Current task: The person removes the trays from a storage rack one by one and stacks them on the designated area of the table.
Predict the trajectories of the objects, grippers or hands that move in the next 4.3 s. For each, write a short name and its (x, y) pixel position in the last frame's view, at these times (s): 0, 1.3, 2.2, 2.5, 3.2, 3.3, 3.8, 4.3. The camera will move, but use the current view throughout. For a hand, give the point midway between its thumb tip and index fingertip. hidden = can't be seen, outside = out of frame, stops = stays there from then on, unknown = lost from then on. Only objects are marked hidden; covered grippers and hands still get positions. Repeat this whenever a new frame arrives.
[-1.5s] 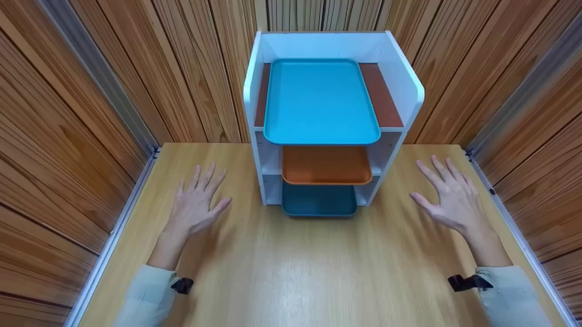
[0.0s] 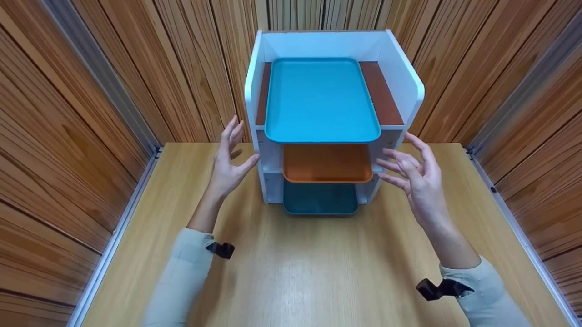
blue plastic tray: (320, 97) (320, 98) (335, 103) (342, 107) (349, 126) (350, 130) (358, 146) (365, 158)
right hand: (407, 146) (374, 122) (392, 127) (408, 129) (438, 135) (440, 136) (450, 135) (449, 136)

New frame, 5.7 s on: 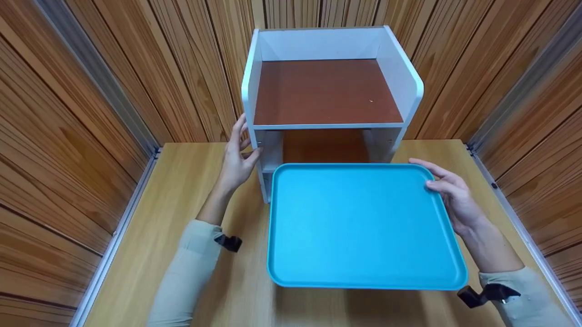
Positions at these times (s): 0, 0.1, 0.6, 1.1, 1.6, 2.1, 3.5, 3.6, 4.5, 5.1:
blue plastic tray: (363, 223) (361, 226) (358, 243) (355, 251) (361, 252) (374, 254) (395, 261) (397, 261) (406, 262) (406, 261)
right hand: (424, 172) (421, 175) (413, 189) (407, 198) (409, 204) (420, 213) (438, 222) (440, 222) (444, 226) (446, 221)

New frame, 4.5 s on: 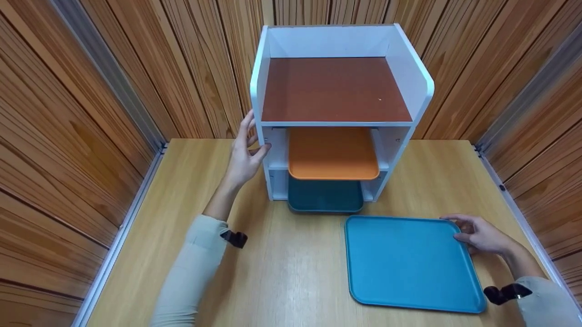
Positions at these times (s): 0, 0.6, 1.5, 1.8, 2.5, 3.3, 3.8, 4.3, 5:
orange plastic tray: (332, 150) (332, 150) (332, 150) (332, 150) (332, 150) (332, 149) (333, 149) (334, 150) (339, 160)
right hand: (450, 227) (452, 223) (426, 183) (412, 176) (386, 170) (373, 167) (374, 166) (378, 170) (392, 178)

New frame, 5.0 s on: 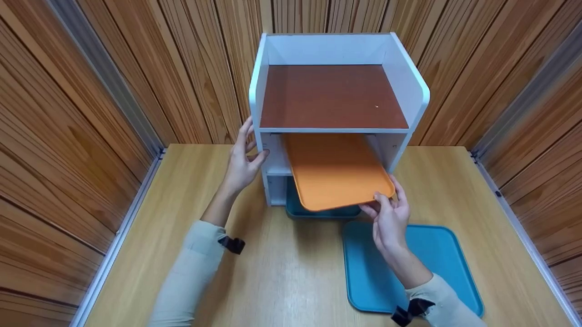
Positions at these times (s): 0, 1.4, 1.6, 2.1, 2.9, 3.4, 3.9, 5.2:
orange plastic tray: (336, 166) (346, 192) (347, 195) (348, 205) (353, 226) (358, 238) (365, 249) (402, 260)
right hand: (389, 184) (412, 184) (414, 184) (412, 184) (411, 194) (411, 203) (412, 211) (444, 225)

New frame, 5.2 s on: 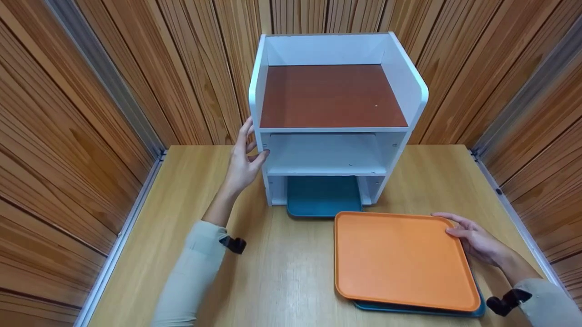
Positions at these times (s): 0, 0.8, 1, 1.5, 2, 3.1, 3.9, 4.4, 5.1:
orange plastic tray: (403, 259) (415, 267) (418, 267) (416, 267) stops
right hand: (444, 223) (454, 228) (456, 228) (461, 230) (451, 232) (453, 215) (408, 204) (380, 200) (362, 194)

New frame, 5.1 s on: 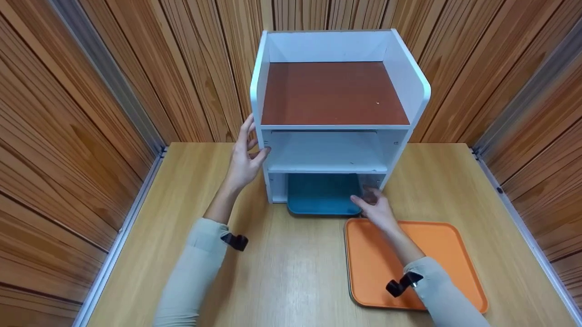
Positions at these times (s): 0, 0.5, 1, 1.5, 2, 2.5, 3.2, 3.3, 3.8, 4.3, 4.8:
blue plastic tray: (324, 190) (322, 190) (322, 187) (328, 186) (332, 189) (333, 193) (332, 202) (334, 203) (342, 211) (351, 222) (361, 229)
right hand: (363, 192) (359, 193) (361, 194) (365, 194) (373, 196) (378, 198) (384, 202) (386, 203) (395, 203) (408, 206) (417, 209)

